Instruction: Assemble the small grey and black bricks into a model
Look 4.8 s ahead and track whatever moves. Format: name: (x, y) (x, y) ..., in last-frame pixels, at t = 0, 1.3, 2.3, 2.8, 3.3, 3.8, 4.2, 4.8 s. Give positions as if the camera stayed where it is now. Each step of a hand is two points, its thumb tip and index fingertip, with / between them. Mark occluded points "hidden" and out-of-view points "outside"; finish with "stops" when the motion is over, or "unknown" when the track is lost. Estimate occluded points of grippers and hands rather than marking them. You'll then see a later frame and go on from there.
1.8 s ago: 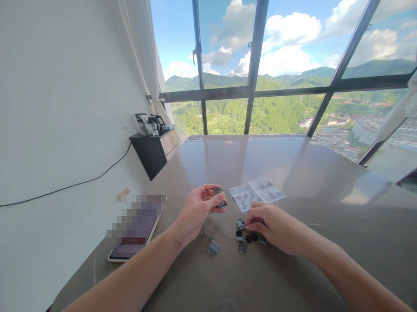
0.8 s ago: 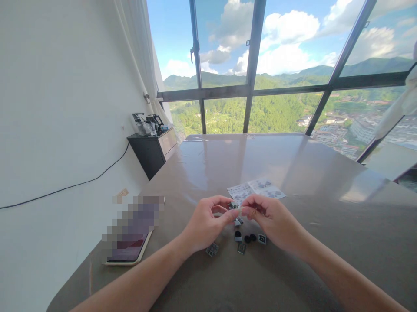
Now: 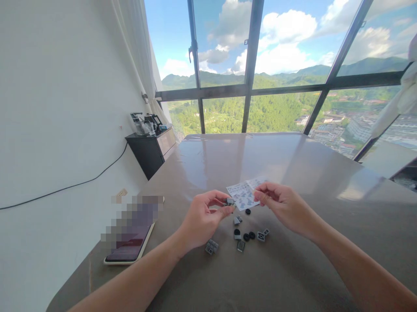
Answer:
grey and black brick model: (229, 203) (209, 193) (222, 199) (233, 206) (235, 207) (235, 206) (226, 199) (215, 194)
small grey and black brick: (237, 235) (237, 234) (253, 194) (237, 202) (238, 205) hidden hidden hidden
left hand: (236, 207)/(232, 203) (214, 185)/(210, 187) (228, 194)/(224, 191) (241, 215)/(238, 205) (247, 216)/(240, 208) (247, 213)/(240, 206) (234, 200)/(230, 194) (218, 190)/(214, 185)
right hand: (252, 193)/(253, 200) (244, 233)/(237, 239) (253, 190)/(254, 195) (238, 202)/(242, 210) (238, 200)/(243, 209) (239, 199)/(242, 208) (248, 201)/(248, 205) (250, 221)/(241, 222)

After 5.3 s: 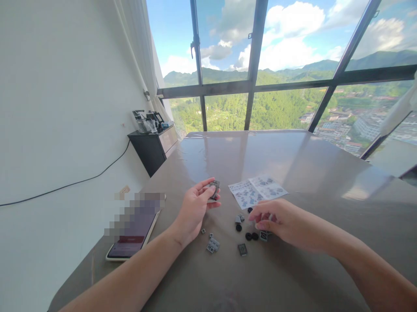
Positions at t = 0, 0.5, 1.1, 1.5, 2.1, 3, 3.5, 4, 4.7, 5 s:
grey and black brick model: (214, 191) (216, 190) (218, 192) (222, 191) (231, 197) (234, 209) (231, 211) (232, 212) (233, 204) (229, 196)
narrow grey studded plate: (212, 249) (211, 249) (226, 223) (235, 206) (263, 185) (241, 206) (238, 209) (238, 207) hidden hidden
left hand: (216, 187)/(215, 180) (219, 187)/(215, 182) (220, 189)/(218, 184) (225, 190)/(223, 182) (232, 197)/(233, 189) (243, 212)/(240, 208) (240, 213)/(241, 212) (237, 212)/(241, 210) (234, 210)/(235, 199) (234, 201)/(229, 190)
right hand: (255, 223)/(249, 226) (215, 250)/(211, 255) (220, 246)/(218, 253) (246, 208)/(232, 215) (259, 185)/(261, 188) (242, 202)/(245, 207) (239, 204)/(244, 210) (239, 202)/(237, 207) (246, 203)/(242, 207) (255, 187)/(252, 187)

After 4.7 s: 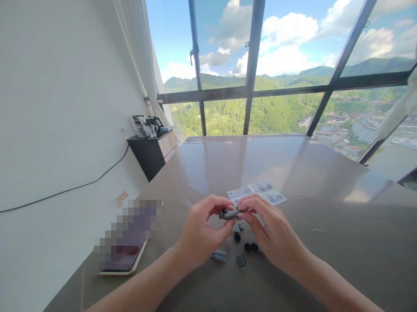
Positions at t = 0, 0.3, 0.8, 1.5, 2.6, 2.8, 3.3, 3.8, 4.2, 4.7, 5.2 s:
grey and black brick model: (231, 214) (226, 206) (228, 203) (236, 209) (222, 195) (227, 196) (231, 202) (233, 206) stops
dark grey square plate: (241, 261) (241, 261) (241, 261) (241, 261) (235, 248) (240, 219) (241, 206) (238, 205) (235, 206) (240, 203) (236, 208)
left hand: (232, 220)/(233, 209) (231, 211)/(226, 199) (230, 205)/(225, 200) (234, 210)/(230, 209) (227, 206)/(219, 196) (230, 209)/(222, 198) (236, 216)/(226, 207) (238, 220)/(232, 214) (238, 222)/(234, 216) (242, 226)/(236, 216) (240, 225)/(234, 216)
right hand: (243, 212)/(239, 217) (253, 196)/(250, 195) (247, 212)/(241, 203) (249, 211)/(243, 216) (240, 248)/(237, 250) (239, 222)/(238, 222) (243, 208)/(239, 205) (243, 211)/(237, 208) (241, 212)/(229, 209) (247, 206)/(240, 204) (242, 210)/(235, 210)

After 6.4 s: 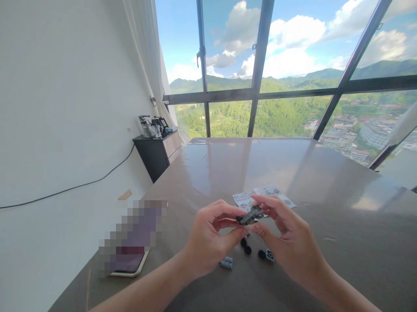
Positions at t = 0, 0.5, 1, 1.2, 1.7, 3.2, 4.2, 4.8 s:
grey and black brick model: (251, 216) (247, 211) (225, 195) (225, 193) (228, 197) (240, 213) stops
light grey studded plate: (227, 263) (227, 263) (227, 263) (225, 259) (230, 263) (249, 216) stops
left hand: (253, 232)/(249, 219) (246, 218)/(242, 211) (226, 198)/(220, 192) (223, 196)/(219, 191) (227, 199)/(222, 194) (248, 223)/(241, 211) stops
right hand: (251, 220)/(251, 200) (250, 217)/(247, 206) (229, 259)/(228, 246) (227, 259)/(224, 267) (235, 268)/(226, 268) (251, 217)/(258, 224) (251, 215)/(254, 218) (250, 216)/(253, 222)

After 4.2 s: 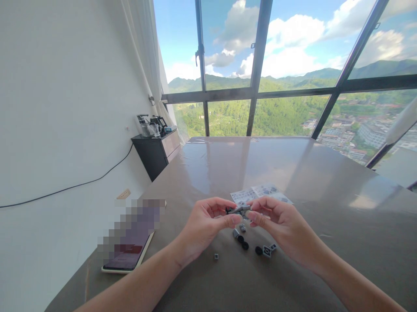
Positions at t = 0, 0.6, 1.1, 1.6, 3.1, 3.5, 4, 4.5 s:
right hand: (247, 212)/(251, 215) (246, 212)/(249, 219) (247, 211)/(249, 216) (251, 210)/(250, 216) (247, 214)/(249, 225) (247, 216)/(252, 224) (247, 216)/(253, 222) (247, 216)/(241, 209)

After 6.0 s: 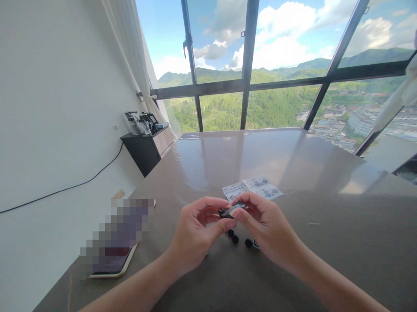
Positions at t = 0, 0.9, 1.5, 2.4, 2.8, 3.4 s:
grey and black brick model: (229, 211) (236, 222) (232, 216) (202, 186) (203, 188) (210, 190)
tiny grey square brick: (207, 255) (207, 255) (207, 255) (207, 255) (209, 255) (222, 221)
left hand: (236, 222)/(229, 208) (223, 230)/(232, 212) (224, 229)/(229, 209) (201, 185)/(199, 184) (202, 187)/(201, 185) (207, 190)/(206, 188)
right hand: (231, 208)/(230, 209) (235, 230)/(236, 220) (231, 225)/(233, 209) (207, 257)/(206, 259) (213, 254)/(214, 259) (230, 219)/(226, 226)

